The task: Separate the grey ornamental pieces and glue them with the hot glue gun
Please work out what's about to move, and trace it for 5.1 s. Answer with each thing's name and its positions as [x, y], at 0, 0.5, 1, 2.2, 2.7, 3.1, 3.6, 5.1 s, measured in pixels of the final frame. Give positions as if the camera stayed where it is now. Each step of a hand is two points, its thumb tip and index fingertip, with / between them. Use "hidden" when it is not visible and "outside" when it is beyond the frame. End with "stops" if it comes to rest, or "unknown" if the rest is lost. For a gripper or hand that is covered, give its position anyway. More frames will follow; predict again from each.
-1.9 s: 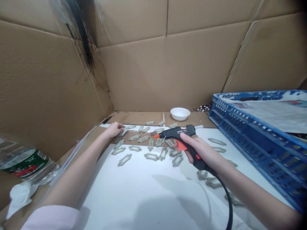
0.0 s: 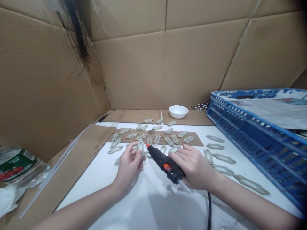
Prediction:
black and orange hot glue gun: [166, 165] [165, 172] [164, 173] [168, 145] [167, 147] [167, 148] [167, 150] [181, 127]
grey ornamental piece: [141, 147] [141, 151] [141, 150] [138, 150] [140, 150] [142, 152] [143, 152] [116, 127]
left hand: [143, 149]/[143, 144] [145, 153]/[144, 143] [144, 154]/[143, 143] [141, 148]/[140, 147] [142, 150]/[140, 148] [144, 151]/[141, 149] [145, 152]/[142, 149] [119, 128]/[117, 127]
right hand: [173, 166]/[174, 166] [170, 171]/[170, 169] [169, 170]/[171, 169] [168, 148]/[178, 164] [167, 150]/[178, 164] [166, 152]/[177, 169] [166, 154]/[176, 168] [181, 131]/[190, 149]

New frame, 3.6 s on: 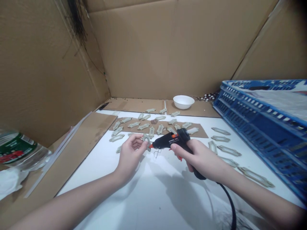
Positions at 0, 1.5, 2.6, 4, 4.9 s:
black and orange hot glue gun: [173, 140] [191, 116] [175, 147] [183, 127] [182, 125]
grey ornamental piece: [147, 141] [117, 115] [122, 118] stops
grey ornamental piece: [134, 125] [134, 125] [149, 124] [152, 128] [153, 129]
left hand: [148, 141]/[144, 138] [120, 117]/[118, 115] [151, 127]/[148, 131] [152, 130]/[148, 133] [154, 131]/[151, 131]
right hand: [171, 144]/[181, 158] [190, 120]/[198, 140] [183, 149]/[182, 147] [182, 134]/[188, 144] [183, 129]/[194, 146]

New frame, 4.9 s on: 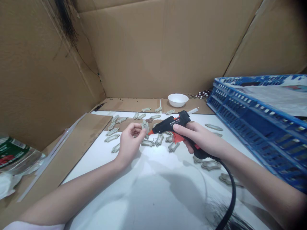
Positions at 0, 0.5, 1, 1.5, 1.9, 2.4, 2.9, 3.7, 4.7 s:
black and orange hot glue gun: [173, 123] [171, 126] [172, 127] [180, 117] [180, 116] [180, 116] [168, 135] [166, 144] [176, 121]
grey ornamental piece: [145, 128] [146, 129] [146, 130] [127, 122] hidden hidden hidden hidden hidden
left hand: [146, 130]/[144, 131] [147, 132]/[145, 132] [147, 132]/[144, 132] [128, 122]/[127, 124] [129, 131]/[130, 132] [131, 136]/[130, 135] [143, 128]/[139, 125] [150, 130]/[144, 127] [145, 127]/[141, 125]
right hand: [173, 127]/[184, 144] [171, 131]/[178, 145] [170, 133]/[182, 146] [178, 119]/[187, 135] [179, 117]/[187, 134] [179, 118]/[188, 136] [170, 144]/[174, 141] [176, 145]/[171, 142] [175, 126]/[185, 142]

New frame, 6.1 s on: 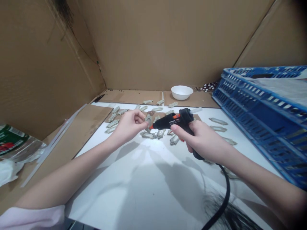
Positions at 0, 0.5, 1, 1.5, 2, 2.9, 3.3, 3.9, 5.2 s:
black and orange hot glue gun: [174, 120] [185, 109] [188, 105] [182, 112] [177, 137] [175, 125] [187, 105] [182, 110] [190, 103]
grey ornamental piece: [149, 121] [129, 115] hidden hidden hidden hidden hidden hidden hidden
grey ornamental piece: hidden hidden hidden [140, 110] [147, 110] [144, 108] [144, 110] [146, 114] [132, 109]
left hand: [149, 124]/[146, 123] [131, 124]/[129, 126] [136, 115]/[136, 117] [140, 112]/[138, 114] [149, 110]/[145, 108] [144, 113]/[140, 111] [144, 113]/[141, 113] [146, 118]/[144, 115] [132, 111]/[132, 109]
right hand: [172, 126]/[184, 141] [182, 116]/[189, 132] [185, 110]/[192, 128] [178, 122]/[186, 130] [184, 135]/[178, 129] [178, 130]/[184, 132] [187, 106]/[201, 134] [182, 112]/[199, 139] [186, 109]/[195, 126]

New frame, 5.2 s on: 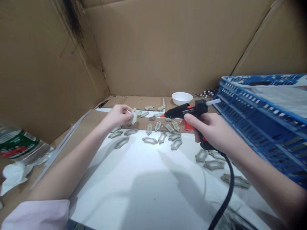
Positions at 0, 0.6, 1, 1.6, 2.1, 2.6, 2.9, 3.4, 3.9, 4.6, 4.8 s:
black and orange hot glue gun: [187, 112] [192, 105] [191, 106] [200, 162] [192, 172] [191, 170] [190, 168] [188, 167] stops
grey ornamental piece: hidden [139, 113] [135, 102] [164, 144] [164, 142] [164, 143] [164, 142] [163, 143] stops
left hand: [135, 118]/[134, 116] [142, 112]/[139, 113] [141, 105]/[138, 108] [166, 146]/[164, 145] [165, 147]/[165, 146] [164, 150]/[165, 146] [165, 145]/[164, 145] [165, 149]/[162, 146] stops
right hand: [184, 117]/[193, 133] [191, 110]/[197, 127] [190, 111]/[193, 128] [201, 167]/[198, 154] [198, 177]/[190, 165] [198, 173]/[190, 164] [194, 172]/[191, 167] [194, 170]/[190, 165] [192, 170]/[189, 164] [194, 173]/[189, 165] [194, 173]/[189, 166]

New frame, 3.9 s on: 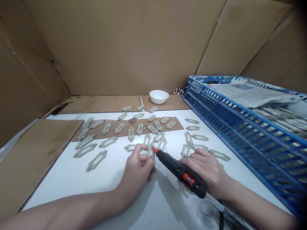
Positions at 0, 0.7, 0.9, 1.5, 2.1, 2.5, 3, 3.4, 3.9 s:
black and orange hot glue gun: [179, 171] [181, 171] [180, 170] [191, 152] [187, 146] [186, 148] [191, 147] [187, 149] [188, 150]
grey ornamental piece: [151, 151] [151, 152] [151, 152] [151, 151] [148, 144] [143, 144] [152, 152] stops
left hand: [153, 157]/[151, 154] [153, 157]/[151, 154] [153, 158]/[151, 155] [151, 158]/[150, 154] [148, 148]/[147, 151] [148, 146]/[147, 147] [154, 152]/[147, 161] stops
right hand: [185, 174]/[180, 168] [186, 176]/[181, 169] [187, 177]/[181, 170] [189, 161]/[197, 167] [190, 147]/[195, 169] [190, 149]/[208, 174] [196, 147]/[200, 173] [191, 149]/[191, 169] [190, 152]/[213, 183]

